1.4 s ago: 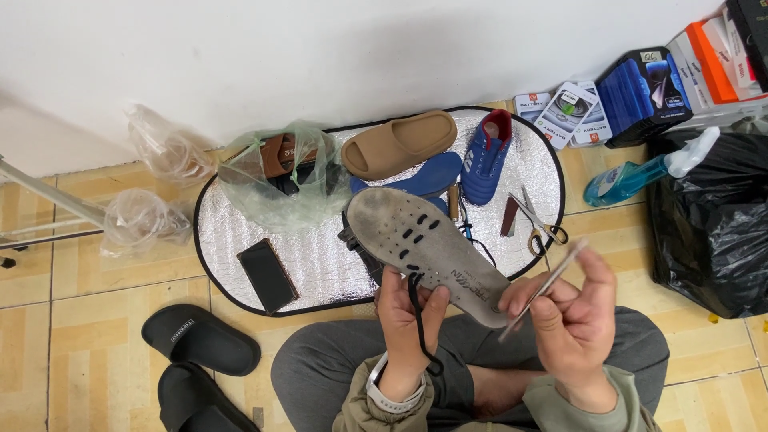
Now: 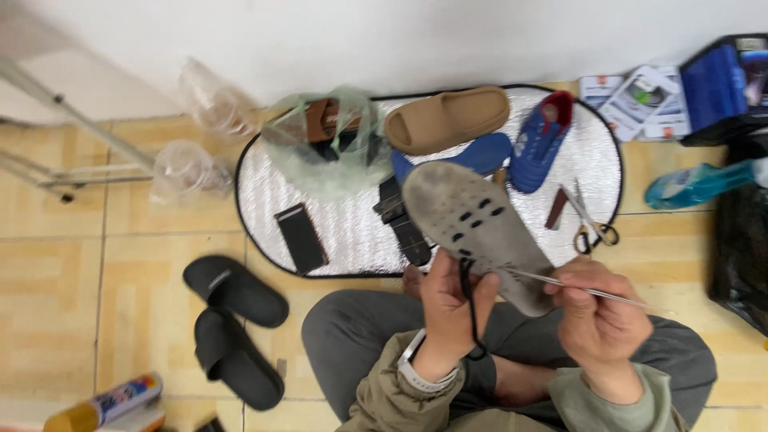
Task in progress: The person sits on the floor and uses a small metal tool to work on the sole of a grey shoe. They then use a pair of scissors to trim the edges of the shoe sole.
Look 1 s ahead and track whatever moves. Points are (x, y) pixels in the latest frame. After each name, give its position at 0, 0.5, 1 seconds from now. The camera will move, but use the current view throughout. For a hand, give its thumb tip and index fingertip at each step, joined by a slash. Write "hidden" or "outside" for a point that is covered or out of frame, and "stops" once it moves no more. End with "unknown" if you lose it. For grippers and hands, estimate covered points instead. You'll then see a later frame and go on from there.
thin metal tool: (574, 288) (574, 314) (559, 318)
left hand: (495, 284)/(477, 239) (484, 285)/(476, 254) (486, 282)/(477, 256)
right hand: (567, 286)/(567, 280) (546, 292)/(550, 294) (532, 292)/(534, 295)

